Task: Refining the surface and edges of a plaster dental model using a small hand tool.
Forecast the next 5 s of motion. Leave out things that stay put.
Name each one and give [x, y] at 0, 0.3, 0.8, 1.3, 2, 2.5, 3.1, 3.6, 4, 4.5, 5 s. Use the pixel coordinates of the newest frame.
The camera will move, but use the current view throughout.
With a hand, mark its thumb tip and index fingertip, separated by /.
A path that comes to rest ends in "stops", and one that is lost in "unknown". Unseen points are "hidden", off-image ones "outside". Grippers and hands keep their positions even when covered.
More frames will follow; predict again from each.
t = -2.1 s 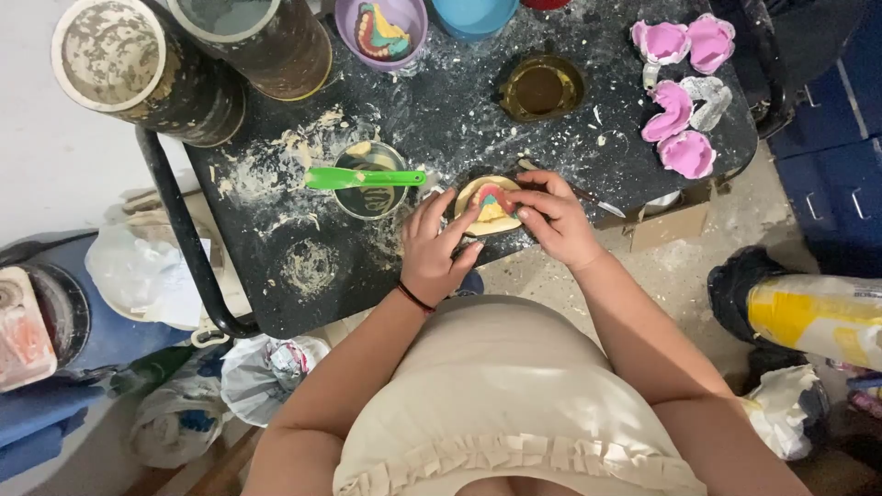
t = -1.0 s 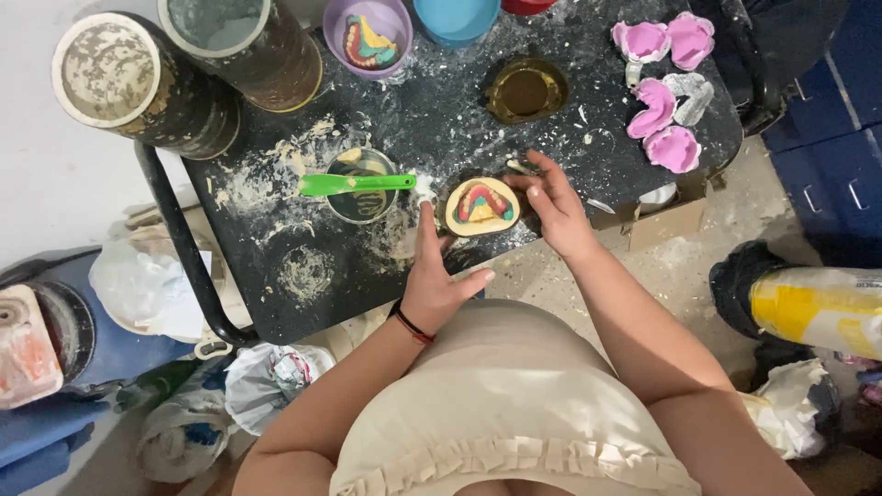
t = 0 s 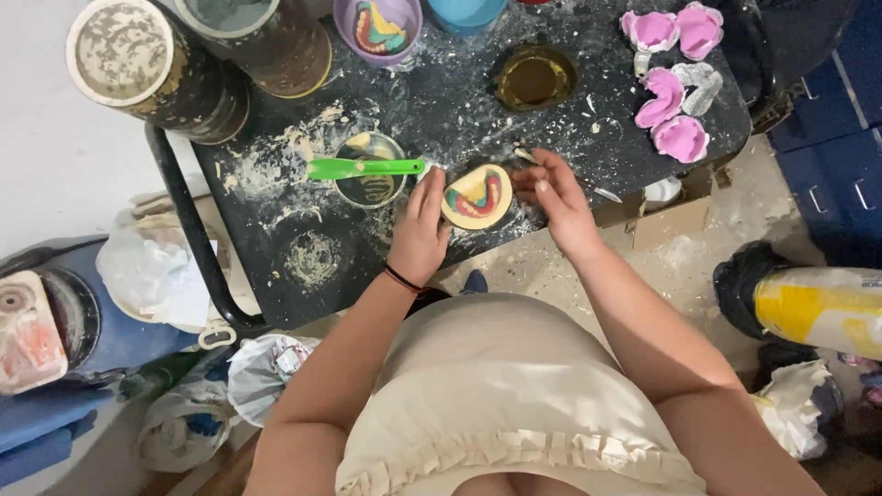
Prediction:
thin metal plaster knife: [566, 175] [566, 175] [566, 175] [566, 175] [566, 175] [579, 181] [559, 200] [553, 217] [539, 249] [459, 222] [422, 199]
left hand: [444, 219]/[440, 165] [436, 224]/[447, 177] [441, 239]/[455, 190] [441, 241]/[454, 191] [444, 240]/[469, 205] [445, 239]/[461, 194] [471, 240]/[462, 185] [477, 237]/[458, 164] [469, 243]/[454, 167] [379, 221]/[357, 123] [395, 206]/[378, 116]
right hand: [542, 182]/[537, 152] [525, 193]/[524, 173] [512, 191]/[502, 181] [512, 191]/[501, 178] [496, 197]/[503, 172] [569, 186]/[573, 171] [555, 204]/[555, 191] [550, 220]/[545, 208] [539, 244]/[535, 234] [453, 224]/[448, 208] [435, 201]/[434, 205]

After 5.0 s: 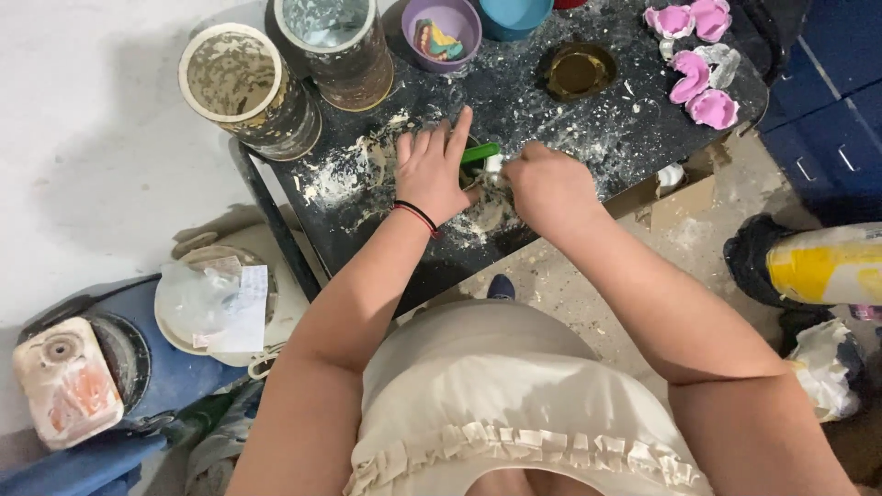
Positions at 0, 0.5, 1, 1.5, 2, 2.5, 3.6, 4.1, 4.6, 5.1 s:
yellow plaster dental model with pink denture: [547, 178] [547, 178] [556, 179] [561, 179] [563, 170] [563, 170] [567, 178] [561, 176] stops
thin metal plaster knife: [507, 179] [631, 173] [613, 202] [597, 231] [546, 215] [523, 189] [602, 230] [565, 240] [593, 213] [622, 186]
left hand: [478, 191]/[466, 108] [490, 201]/[471, 114] [535, 217]/[541, 143] [545, 214]/[541, 145] [477, 200]/[456, 120] [480, 187]/[467, 110] [557, 215]/[557, 154] [530, 236]/[523, 168] [478, 179]/[468, 106] [539, 235]/[551, 172]
right hand: [520, 179]/[519, 183] [622, 179]/[620, 166] [599, 201]/[597, 188] [586, 228]/[583, 219] [538, 209]/[535, 203] [524, 195]/[526, 193] [591, 230]/[590, 216] [561, 232]/[558, 224] [501, 195]/[499, 192] [621, 184]/[615, 185]

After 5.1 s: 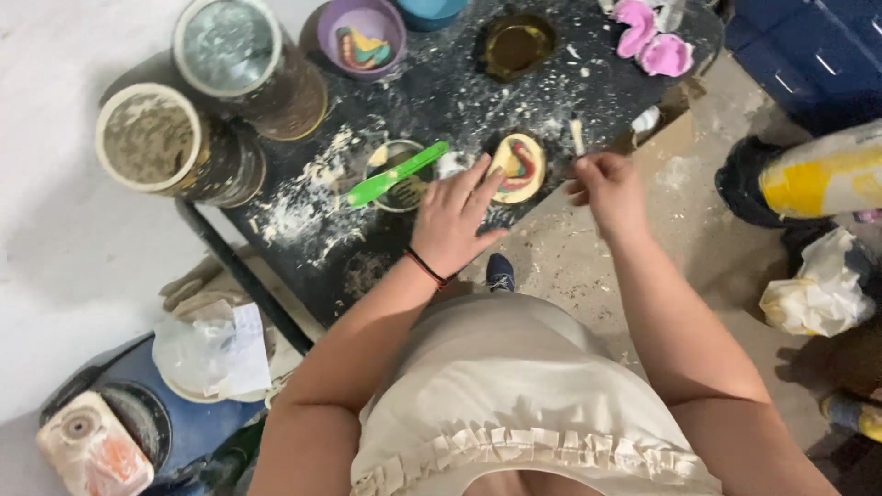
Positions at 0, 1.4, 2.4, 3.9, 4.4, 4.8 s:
thin metal plaster knife: [583, 164] [562, 166] [551, 223] [544, 212] [559, 211] [560, 201]
left hand: [507, 233]/[502, 171] [497, 199]/[497, 131] [513, 225]/[489, 157] [495, 227]/[477, 166] [485, 270]/[487, 248] [489, 272]/[490, 258]
right hand: [581, 162]/[577, 164] [559, 166]/[555, 159] [541, 217]/[538, 207] [540, 215]/[535, 203] [551, 209]/[550, 201] [555, 200]/[554, 194]

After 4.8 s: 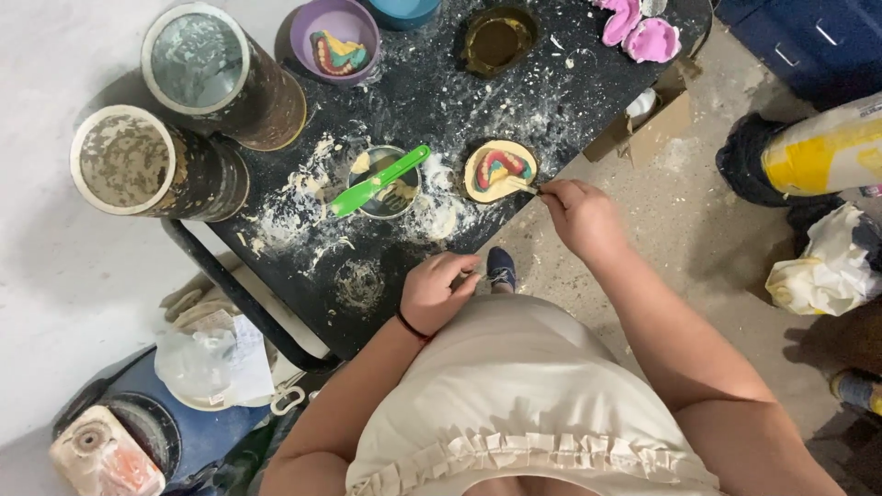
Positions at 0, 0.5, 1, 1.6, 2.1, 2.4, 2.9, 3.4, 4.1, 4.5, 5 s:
thin metal plaster knife: [549, 197] [536, 209] [540, 199] [576, 196] [563, 180] [562, 141] [571, 165] [559, 143] [542, 150] stops
left hand: [478, 274]/[479, 259] [472, 276]/[476, 264] [470, 277]/[474, 265] [475, 257]/[469, 236] [513, 219]/[460, 136] [523, 246]/[471, 175] [517, 233]/[461, 144] [508, 216]/[483, 162] [508, 217]/[494, 171] stops
right hand: [543, 196]/[543, 190] [525, 212]/[527, 203] [531, 198]/[530, 191] [570, 194]/[569, 195] [572, 163]/[554, 164] [569, 121]/[552, 128] [577, 144]/[564, 150] [529, 151]/[538, 144] [512, 157]/[521, 138] stops

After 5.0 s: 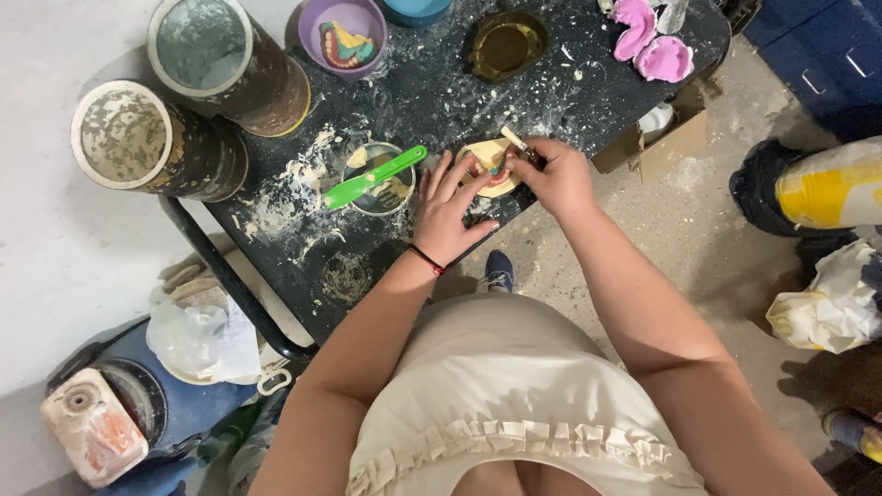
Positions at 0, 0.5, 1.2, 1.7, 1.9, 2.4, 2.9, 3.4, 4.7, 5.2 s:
thin metal plaster knife: [536, 158] [569, 137] [533, 156] [532, 154] [561, 137] [573, 162] [565, 172] [558, 205] [543, 203] [561, 193]
left hand: [498, 220]/[490, 176] [498, 221]/[458, 153] [498, 219]/[484, 170] [495, 217]/[484, 172] [496, 219]/[483, 168] [498, 221]/[488, 172] [496, 221]/[487, 175] [494, 222]/[487, 173] [475, 265]/[476, 222] [466, 255]/[458, 219]
right hand: [508, 164]/[517, 146] [537, 144]/[546, 134] [507, 163]/[518, 145] [506, 163]/[519, 143] [526, 148]/[542, 129] [566, 164]/[562, 151] [559, 174]/[550, 162] [546, 201]/[541, 187] [535, 207]/[531, 195] [546, 196]/[542, 186]

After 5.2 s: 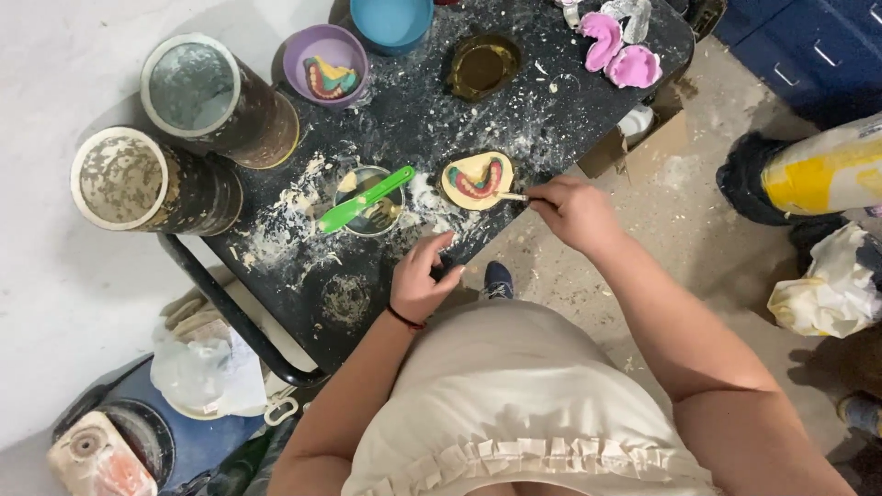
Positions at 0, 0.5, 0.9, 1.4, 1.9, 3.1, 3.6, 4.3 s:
thin metal plaster knife: [546, 200] [554, 181] [559, 164] [557, 156] [551, 152] [554, 189] [541, 221] [434, 210]
left hand: [459, 267]/[448, 233] [460, 268]/[449, 234] [459, 265]/[448, 233] [461, 266]/[449, 233] [458, 263]/[448, 232] [479, 212]/[457, 142] [486, 228]/[461, 164] [404, 215]/[357, 147]
right hand: [531, 204]/[526, 195] [531, 191]/[524, 184] [535, 172]/[529, 166] [535, 168]/[532, 159] [533, 163]/[531, 156] [541, 190]/[537, 180] [533, 215]/[532, 206] [439, 217]/[435, 216]

